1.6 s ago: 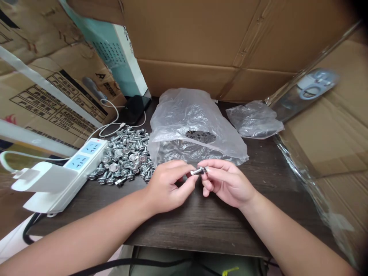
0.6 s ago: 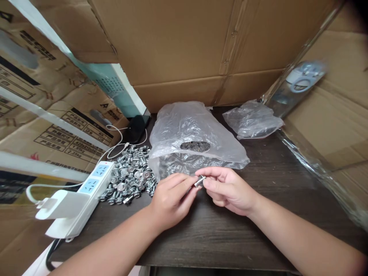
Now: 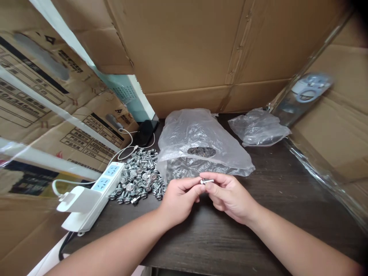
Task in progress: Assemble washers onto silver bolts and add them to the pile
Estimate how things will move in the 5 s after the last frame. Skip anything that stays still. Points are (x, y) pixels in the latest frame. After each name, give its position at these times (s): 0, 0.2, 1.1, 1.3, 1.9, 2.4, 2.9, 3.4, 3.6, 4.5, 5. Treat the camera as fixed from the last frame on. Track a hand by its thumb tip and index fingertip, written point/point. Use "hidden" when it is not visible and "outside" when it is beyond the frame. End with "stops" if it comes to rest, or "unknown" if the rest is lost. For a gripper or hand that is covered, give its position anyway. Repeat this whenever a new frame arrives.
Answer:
left hand: (206, 186)/(209, 192) (206, 182)/(210, 185) (205, 181)/(206, 184) (206, 182)/(207, 186) (205, 184)/(211, 178) (205, 184)/(208, 187) (203, 184)/(206, 186) (202, 184)/(207, 181) stops
right hand: (204, 183)/(199, 176) (203, 185)/(197, 173) (212, 178)/(210, 171) (211, 177)/(211, 172) (209, 178)/(203, 171) (210, 182)/(205, 175) (211, 181)/(205, 177) (212, 181)/(207, 173) (211, 187)/(207, 176) (211, 185)/(203, 182) (210, 192)/(207, 175)

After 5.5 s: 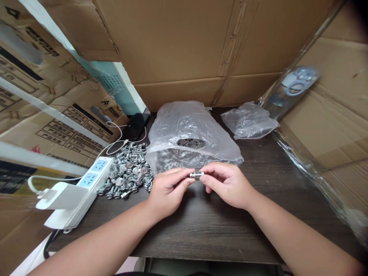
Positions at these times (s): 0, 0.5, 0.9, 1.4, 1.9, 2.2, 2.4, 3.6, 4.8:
right hand: (200, 179)/(200, 180) (201, 180)/(200, 172) (200, 183)/(199, 180) (202, 179)/(200, 177) (203, 183)/(200, 173) (202, 178)/(200, 179) (202, 178)/(199, 176) (203, 183)/(200, 172) (201, 181)/(199, 179)

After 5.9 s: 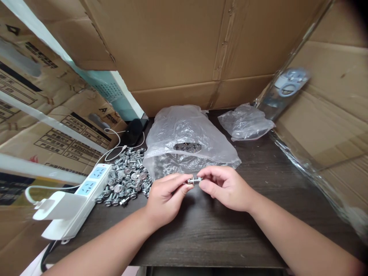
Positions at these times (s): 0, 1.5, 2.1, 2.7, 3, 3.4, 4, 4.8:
left hand: (190, 185)/(197, 179) (191, 186)/(197, 180) (190, 185)/(197, 181) (190, 185)/(197, 180) (191, 185)/(198, 181) (194, 185)/(199, 184) (196, 184)/(198, 189) (199, 186)/(200, 188)
right hand: (199, 184)/(198, 182) (198, 183)/(198, 186) (200, 188)/(199, 180) (198, 188)/(196, 178) (200, 188)/(197, 180) (198, 182)/(199, 187) (195, 176)/(201, 188) (195, 175)/(200, 191)

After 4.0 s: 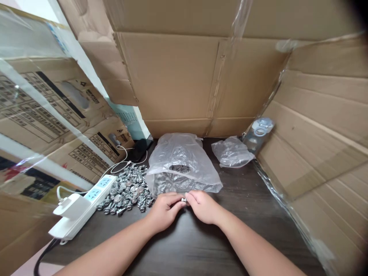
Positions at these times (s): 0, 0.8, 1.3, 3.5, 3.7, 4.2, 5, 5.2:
left hand: (185, 201)/(187, 207) (187, 203)/(188, 205) (188, 204)/(190, 205) (191, 210)/(191, 208) (190, 209)/(191, 206) (190, 204)/(191, 206) (187, 200)/(191, 203) (187, 200)/(190, 205)
right hand: (186, 194)/(190, 205) (186, 193)/(188, 208) (186, 189)/(189, 206) (185, 206)/(188, 214) (186, 206)/(188, 213) (185, 200)/(190, 210) (186, 201)/(186, 195) (189, 201)/(188, 198)

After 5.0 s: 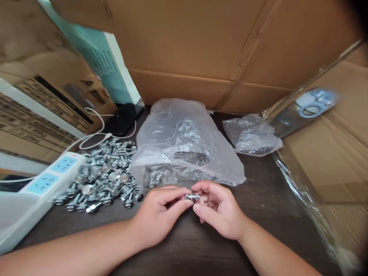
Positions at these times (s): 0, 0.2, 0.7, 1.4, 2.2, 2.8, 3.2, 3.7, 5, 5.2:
left hand: (194, 202)/(200, 205) (195, 202)/(198, 208) (193, 199)/(199, 203) (193, 198)/(197, 200) (193, 201)/(197, 203) (193, 201)/(197, 204) (193, 201)/(200, 195) (192, 201)/(198, 195) stops
right hand: (195, 207)/(192, 193) (197, 204)/(195, 197) (196, 200)/(192, 194) (194, 195)/(195, 205) (195, 198)/(190, 193) (196, 193)/(198, 211) (194, 202)/(190, 196) (196, 197)/(194, 203) (199, 203)/(197, 191) (196, 203)/(195, 196)

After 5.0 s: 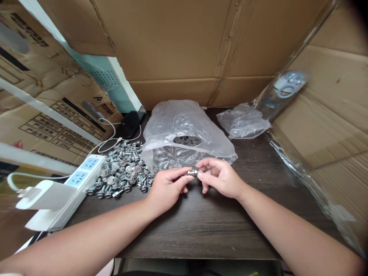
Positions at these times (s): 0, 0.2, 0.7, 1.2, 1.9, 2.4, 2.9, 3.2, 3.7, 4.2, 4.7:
right hand: (197, 176)/(196, 170) (195, 177)/(195, 174) (197, 171)/(196, 176) (195, 175)/(194, 179) (196, 177)/(194, 177) (196, 177)/(196, 177) (197, 176)/(195, 178) (198, 172)/(200, 182) (196, 177)/(196, 178) (197, 176)/(194, 172) (196, 175)/(194, 180)

